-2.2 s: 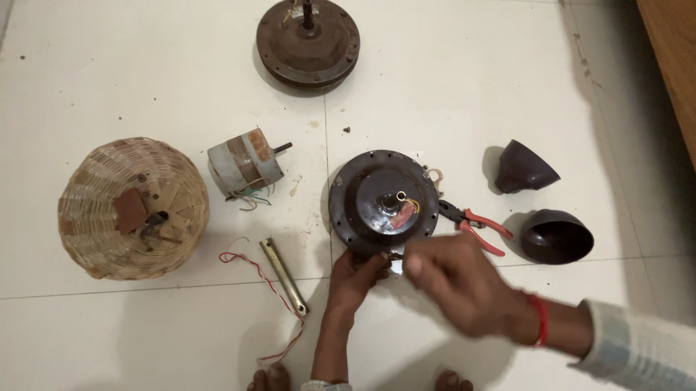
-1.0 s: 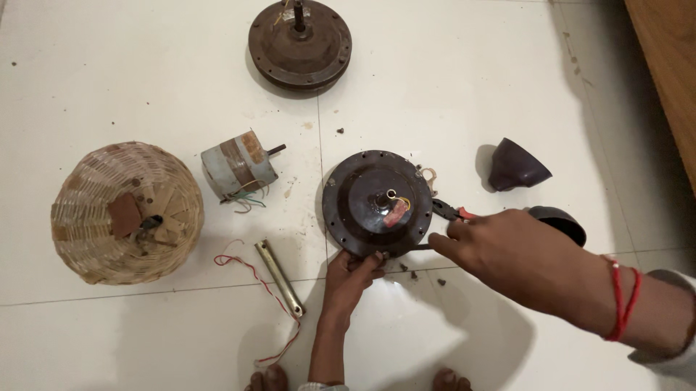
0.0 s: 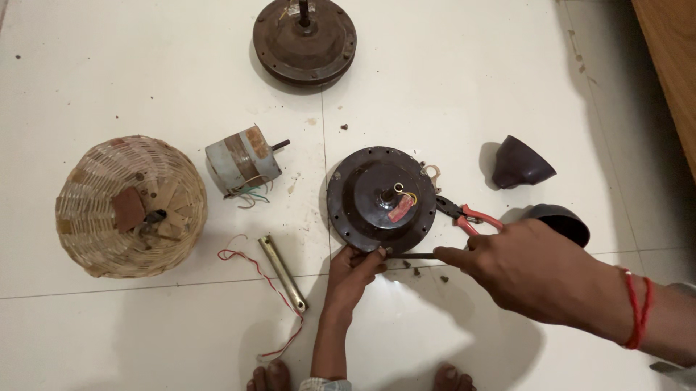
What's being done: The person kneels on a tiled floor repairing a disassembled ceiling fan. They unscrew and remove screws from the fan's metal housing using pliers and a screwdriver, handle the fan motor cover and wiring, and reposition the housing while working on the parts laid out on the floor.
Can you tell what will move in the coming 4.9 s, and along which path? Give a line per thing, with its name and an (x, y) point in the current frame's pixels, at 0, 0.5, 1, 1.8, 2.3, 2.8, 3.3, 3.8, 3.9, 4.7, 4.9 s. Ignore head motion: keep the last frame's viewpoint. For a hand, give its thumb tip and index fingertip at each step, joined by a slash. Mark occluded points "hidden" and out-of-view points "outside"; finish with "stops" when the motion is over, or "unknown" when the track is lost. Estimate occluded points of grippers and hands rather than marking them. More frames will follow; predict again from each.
dark glossy ceiling fan motor housing: (381, 200) (381, 200) (382, 200) (393, 202) stops
left hand: (382, 250)/(377, 251) (383, 249)/(378, 251) (384, 250)/(378, 250) (383, 235)/(385, 247) (395, 243)/(391, 246) (393, 238)/(390, 245) (393, 238)/(388, 244) (393, 239)/(389, 246) (393, 239)/(390, 246) (394, 244)/(388, 245) (388, 236)/(383, 244)
right hand: (489, 262)/(434, 248) (484, 262)/(438, 245) (490, 261)/(445, 243) (462, 293)/(447, 272) (463, 292)/(444, 265) (478, 274)/(456, 254) (478, 264)/(471, 247) (483, 272)/(469, 245) (481, 271)/(464, 246) (461, 284)/(464, 282) (463, 257)/(466, 253)

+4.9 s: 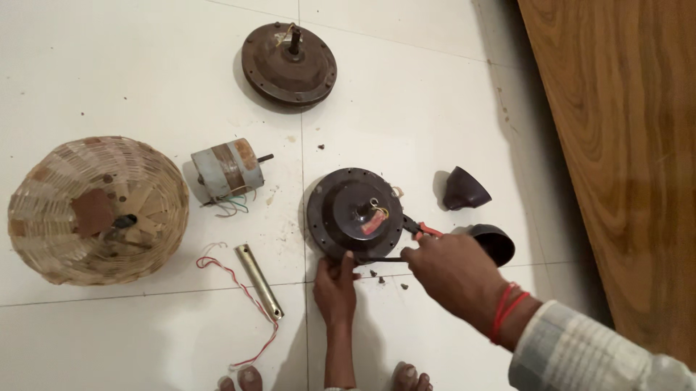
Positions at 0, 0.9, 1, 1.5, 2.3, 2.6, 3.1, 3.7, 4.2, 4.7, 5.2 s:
screwdriver with dark shaft: (391, 260) (389, 260) (386, 260) (386, 265) (397, 272) (384, 275) (384, 277) (425, 258) (396, 264) stops
left hand: (350, 249)/(344, 257) (348, 254)/(342, 261) (348, 252)/(342, 260) (352, 253)/(343, 261) (354, 255)/(345, 260) (355, 254)/(345, 261) (354, 260)/(343, 262) (327, 244)/(311, 248) (351, 261)/(349, 271) (346, 261)/(346, 266) (347, 260)/(345, 266)
right hand: (419, 266)/(421, 263) (425, 273)/(413, 253) (420, 275)/(413, 255) (422, 279)/(428, 273) (411, 280)/(417, 284) (413, 303)/(415, 297) (403, 283)/(404, 285) (448, 267)/(448, 264) (434, 275)/(419, 257) (445, 284)/(417, 256) (442, 280)/(420, 256)

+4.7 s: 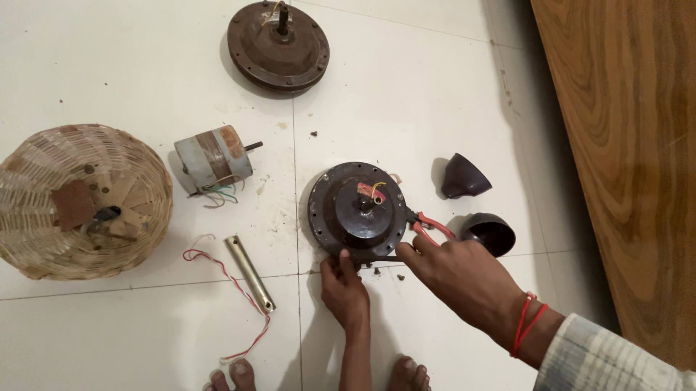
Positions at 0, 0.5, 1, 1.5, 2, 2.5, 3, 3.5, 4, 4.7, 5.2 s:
screwdriver with dark shaft: (389, 258) (393, 257) (392, 257) (389, 261) (390, 260) (387, 261) (387, 260) (386, 263) (380, 269) (395, 265) (376, 269)
right hand: (444, 275)/(414, 246) (440, 271)/(418, 247) (436, 271)/(418, 251) (436, 276)/(412, 250) (435, 274)/(410, 247) (430, 276)/(415, 257) (432, 274)/(414, 254) (423, 277)/(416, 264) (415, 293)/(418, 290) (414, 278)/(428, 278) (417, 289)/(394, 273)

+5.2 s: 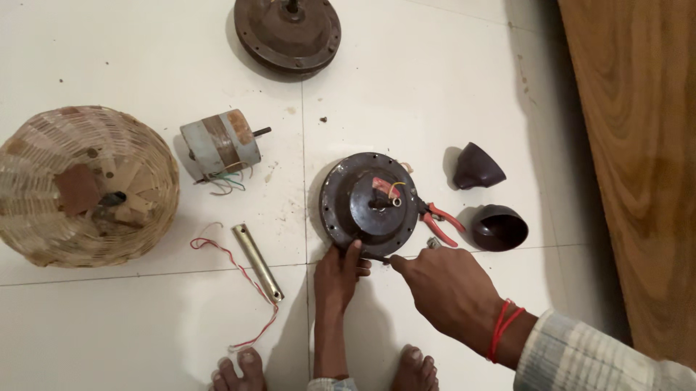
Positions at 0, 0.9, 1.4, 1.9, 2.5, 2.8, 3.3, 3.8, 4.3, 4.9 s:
dark glossy ceiling fan motor housing: (369, 204) (368, 202) (369, 203) (368, 202) (370, 201) (370, 203) (369, 204) (364, 203) (365, 194) (362, 187)
screwdriver with dark shaft: (384, 260) (393, 255) (381, 254) (378, 255) (386, 258) (389, 261) (398, 265) (399, 259) (457, 210) (419, 187)
left hand: (357, 241)/(359, 249) (352, 236)/(337, 242) (355, 236)/(341, 239) (351, 231)/(343, 246) (366, 238)/(340, 237) (368, 247)/(344, 240) (365, 246)/(345, 239) (363, 242)/(343, 239) (373, 228)/(352, 231) (342, 235)/(336, 234)
right hand: (425, 280)/(402, 264) (440, 278)/(410, 257) (423, 271)/(422, 260) (419, 271)/(423, 269) (427, 273)/(432, 267) (425, 279)/(420, 264) (433, 289)/(423, 277) (422, 272)/(418, 264) (477, 222)/(487, 224) (417, 216)/(434, 210)

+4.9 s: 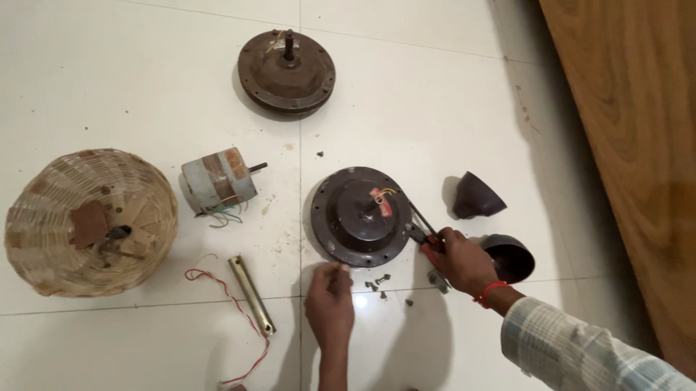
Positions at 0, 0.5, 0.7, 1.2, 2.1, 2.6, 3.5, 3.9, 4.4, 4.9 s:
small dark screw: (409, 302) (402, 297) (400, 296) (417, 242) (414, 224) stops
small metal screw: hidden hidden (368, 289) (369, 287) (350, 267) (350, 268) (342, 266) (342, 267) (342, 267) (350, 267)
left hand: (346, 266)/(340, 265) (368, 297)/(363, 284) (373, 295)/(364, 281) (371, 290)/(365, 285) (352, 274)/(346, 265) (353, 272)/(346, 264) (343, 274)/(338, 263) (343, 275)/(338, 263) (343, 274)/(338, 263) (348, 272)/(346, 261)
right hand: (423, 247)/(441, 241) (411, 319)/(400, 302) (414, 312)/(402, 297) (425, 251)/(422, 245) (417, 225)/(416, 224) (416, 224)/(415, 224) (416, 230)/(415, 222) stops

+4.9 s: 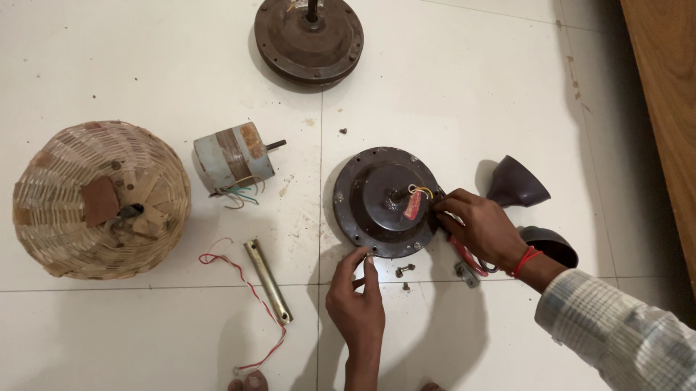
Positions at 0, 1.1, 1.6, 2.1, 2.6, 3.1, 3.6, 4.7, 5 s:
small metal screw: (370, 253) (371, 253) (373, 254) (378, 254) (379, 254) (381, 255) (383, 256) (389, 257) (379, 251)
left hand: (368, 258)/(366, 246) (370, 260)/(367, 248) (371, 260)/(367, 248) (377, 262)/(372, 251) (379, 262)/(372, 249) (381, 263)/(376, 250) (382, 263)/(377, 250) (389, 262)/(385, 251) (379, 256)/(376, 246)
right hand: (441, 218)/(436, 209) (443, 222)/(440, 209) (442, 212)/(447, 208) (443, 212)/(439, 199) (438, 206)/(443, 196) (438, 198)/(448, 196) (440, 201)/(448, 197) (441, 218)/(447, 217) (426, 242)/(432, 241)

